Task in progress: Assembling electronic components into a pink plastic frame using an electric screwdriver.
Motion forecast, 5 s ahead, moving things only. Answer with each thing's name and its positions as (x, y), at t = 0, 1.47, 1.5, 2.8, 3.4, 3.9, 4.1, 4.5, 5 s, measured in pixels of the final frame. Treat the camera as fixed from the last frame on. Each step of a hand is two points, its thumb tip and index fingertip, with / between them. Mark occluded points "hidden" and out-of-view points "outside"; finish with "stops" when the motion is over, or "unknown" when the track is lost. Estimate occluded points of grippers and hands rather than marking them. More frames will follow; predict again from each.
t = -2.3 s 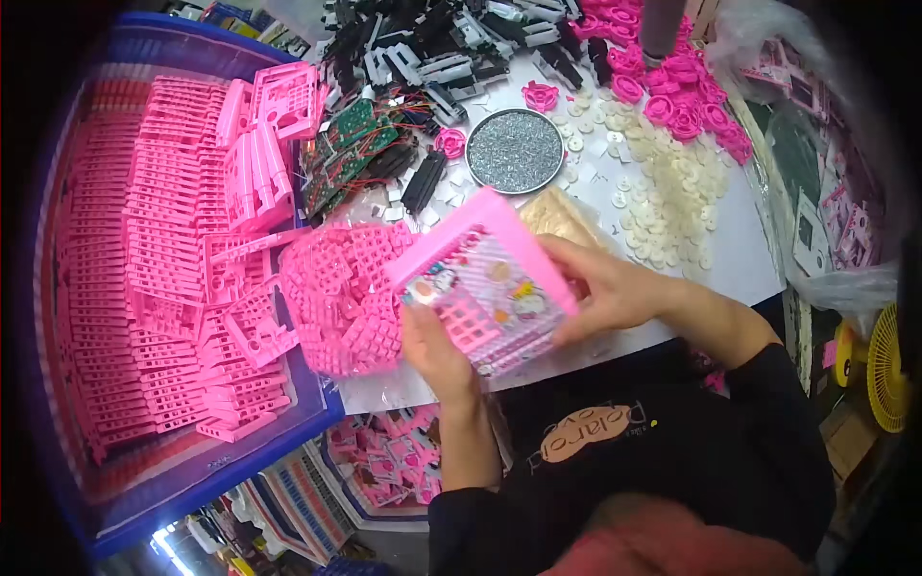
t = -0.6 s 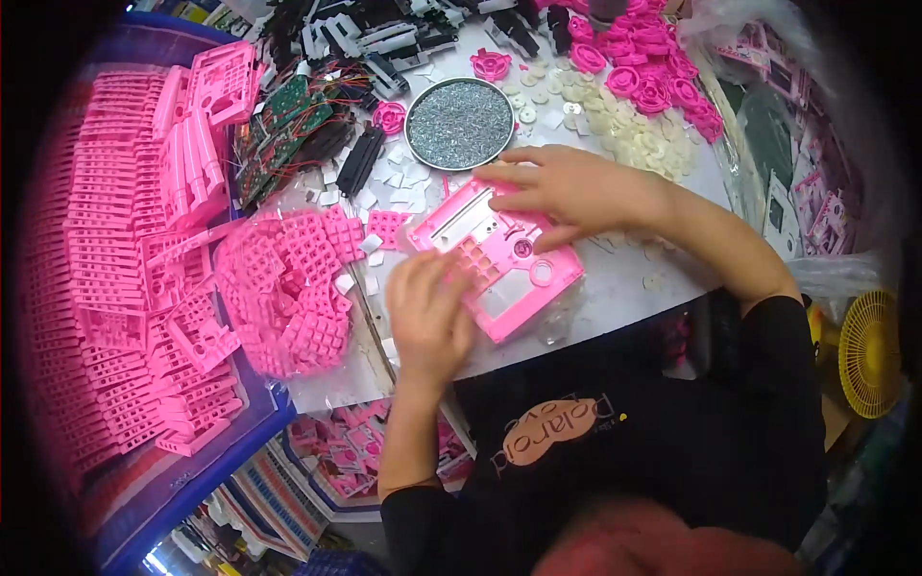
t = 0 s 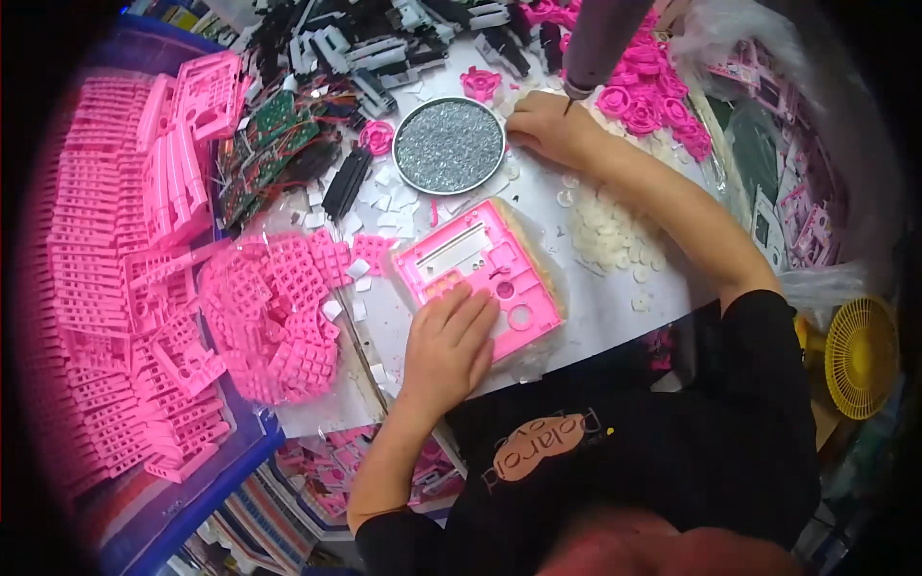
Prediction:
pink plastic frame: (478, 284) (452, 294) (452, 293) (478, 292) (478, 292) (471, 276) stops
electric screwdriver: (602, 36) hidden hidden (553, 64) (708, 261) (681, 227) (682, 230) (638, 227) (557, 215)
left hand: (485, 343)/(494, 303) (496, 336)/(487, 288) (495, 335)/(486, 287) (422, 121)/(418, 126) (519, 314)/(519, 307) (530, 335)/(509, 297) (532, 335)/(513, 294) (509, 331)/(505, 295) (523, 327)/(513, 294)
right hand: (512, 138)/(509, 129) (512, 280)/(510, 266) (512, 280)/(510, 265) (488, 81)/(467, 44) (575, 344)/(564, 281) (580, 289)/(575, 230) (571, 293)/(568, 236) (524, 294)/(527, 252) (496, 297)/(485, 265)

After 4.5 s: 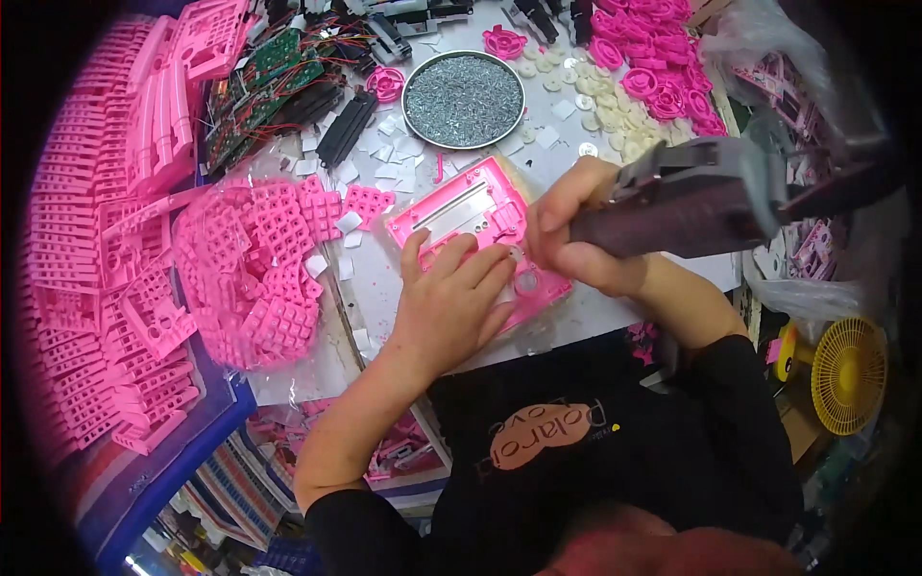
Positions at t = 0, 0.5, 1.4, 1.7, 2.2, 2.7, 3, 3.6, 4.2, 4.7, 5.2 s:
electric screwdriver: (677, 206) (579, 187) outside outside outside outside stops
pink button keypad: (364, 204) (364, 204) (364, 204) (364, 204) (367, 215) (407, 334) (435, 356) (448, 272) (466, 283) (457, 283) (455, 275)
circuit board with wires: hidden hidden (283, 61) (296, 52) (263, 62) (263, 62) (263, 62) (263, 62) (263, 62) (287, 26) (261, 63)
left hand: (508, 305)/(507, 266) (522, 302)/(515, 266) (278, 63)/(254, 77) (286, 57)/(260, 68) (352, 213)/(351, 191) (367, 344)/(373, 353) (422, 349)/(411, 356) (442, 318)/(436, 304) (331, 315)/(332, 304) (274, 25)/(263, 38) (229, 114)/(220, 103)
right hand: (544, 263)/(551, 218) (508, 265)/(496, 230) (563, 11)/outside (594, 30)/outside (619, 40)/outside (477, 312)/(442, 280) (448, 365)/(412, 337) (456, 256)/(451, 236) (504, 353)/(448, 273) (496, 347)/(445, 284) (446, 141)/(402, 191)

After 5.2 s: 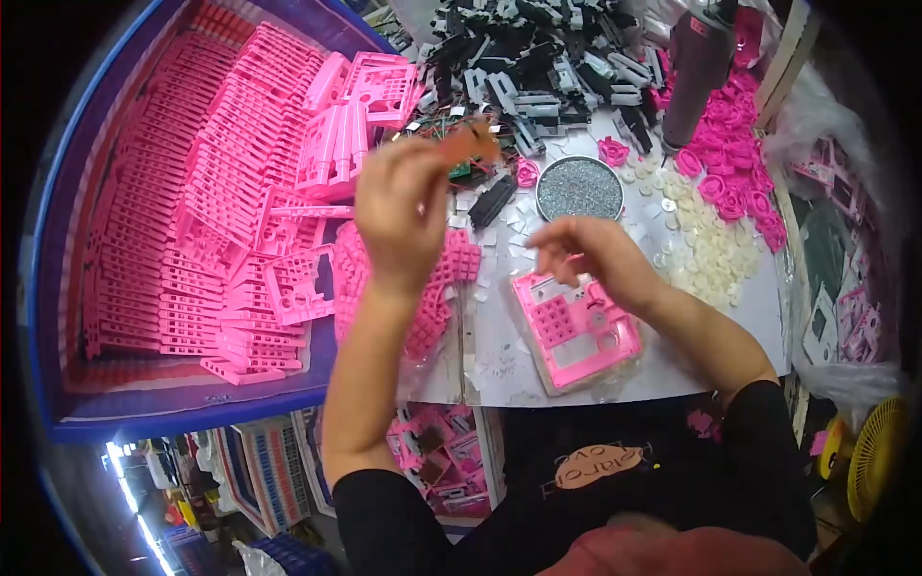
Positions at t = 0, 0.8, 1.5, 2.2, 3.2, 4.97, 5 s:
electric screwdriver: (696, 75) (696, 75) (696, 75) (696, 75) (696, 75) (663, 196) (670, 217)
circuit board with wires: (464, 145) (502, 318) (498, 336) (573, 366) (555, 314) stops
left hand: (435, 168)/(435, 160) (502, 330)/(495, 302) (492, 348)/(492, 324) (570, 401)/(574, 375) (573, 382)/(560, 341) (571, 331)/(561, 327) (572, 332)/(562, 326)
right hand: (566, 221)/(534, 250) (574, 239)/(561, 250) (705, 320)/(695, 300) (588, 372)/(571, 347) (585, 365)/(565, 328) (592, 242)/(584, 204) (589, 277)/(584, 241)

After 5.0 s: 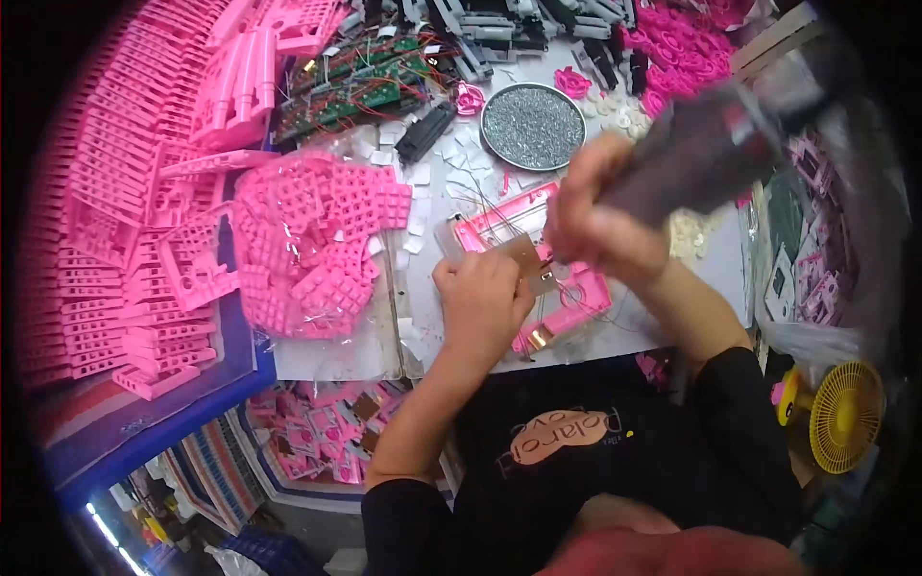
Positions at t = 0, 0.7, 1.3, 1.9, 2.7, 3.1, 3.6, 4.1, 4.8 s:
electric screwdriver: (684, 158) (628, 234) (618, 215) (699, 239) (690, 232) (641, 267) (652, 241) (638, 243) (563, 219)
left hand: (525, 284)/(513, 278) (535, 285)/(522, 272) (534, 282)/(521, 280) (540, 289)/(537, 285) (517, 140)/(507, 138) (519, 116)/(506, 121) (509, 290)/(504, 288) (511, 299)/(504, 298) (519, 330)/(492, 317)
right hand: (579, 223)/(568, 176) (515, 286)/(527, 253) (508, 262)/(524, 236) (587, 294)/(587, 249) (579, 275)/(589, 240) (533, 315)/(540, 285) (539, 309)/(550, 276) (527, 307)/(535, 265) (463, 281)/(483, 251)

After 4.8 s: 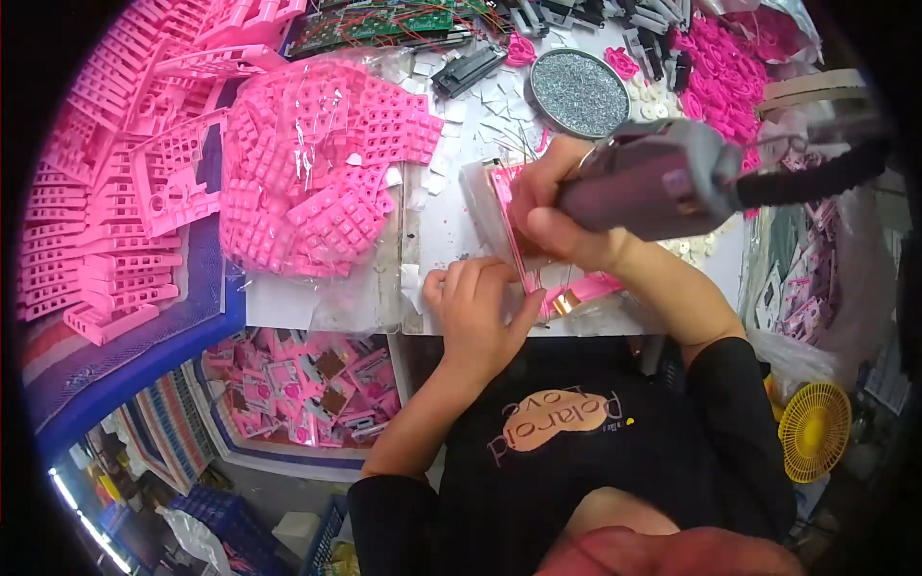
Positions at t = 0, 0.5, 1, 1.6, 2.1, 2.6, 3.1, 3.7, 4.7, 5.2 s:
pink plastic frame: (555, 242) (560, 234) (559, 222) stops
electric screwdriver: (641, 184) (697, 113) (712, 88) stops
left hand: (534, 295)/(512, 277) (559, 302)/(557, 292) (533, 252)/(534, 239) (540, 265)/(535, 257) (543, 257)/(541, 249) (537, 258)/(539, 248) (546, 262)/(545, 256) (543, 250)/(541, 239) (520, 319)/(545, 303) (527, 303)/(525, 293)
right hand: (521, 227)/(544, 199) (577, 164)/(567, 95) (551, 254)/(530, 219) (557, 255)/(556, 248) (559, 252)/(556, 242) (569, 246)/(565, 236) (567, 246)/(568, 232) (569, 283)/(568, 274) (565, 298)/(560, 281) (561, 315)/(546, 284)

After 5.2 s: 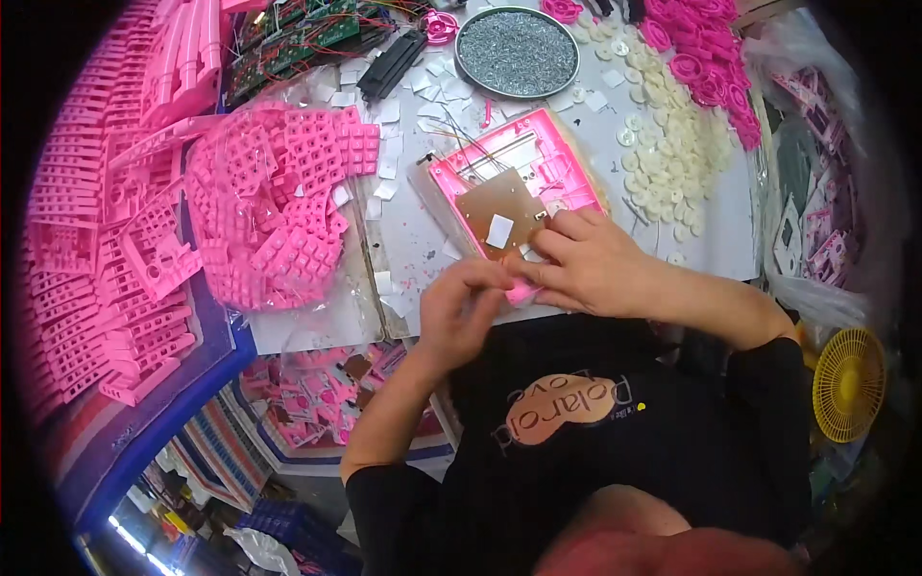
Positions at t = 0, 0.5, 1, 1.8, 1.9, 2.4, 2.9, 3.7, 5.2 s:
left hand: (501, 290)/(496, 280) (494, 265)/(496, 256) (492, 241)/(495, 221) (538, 308)/(543, 284) (525, 302)/(531, 286) (522, 294)/(525, 280) (568, 225)/(581, 200) (556, 289)/(585, 255) (487, 183)/(492, 160)
right hand: (544, 294)/(521, 265) (547, 292)/(530, 263) (565, 261)/(561, 240) (610, 260)/(606, 249) (605, 231)/(594, 218) (594, 260)/(603, 241) (599, 277)/(609, 267) (618, 270)/(595, 247) (486, 142)/(461, 132)

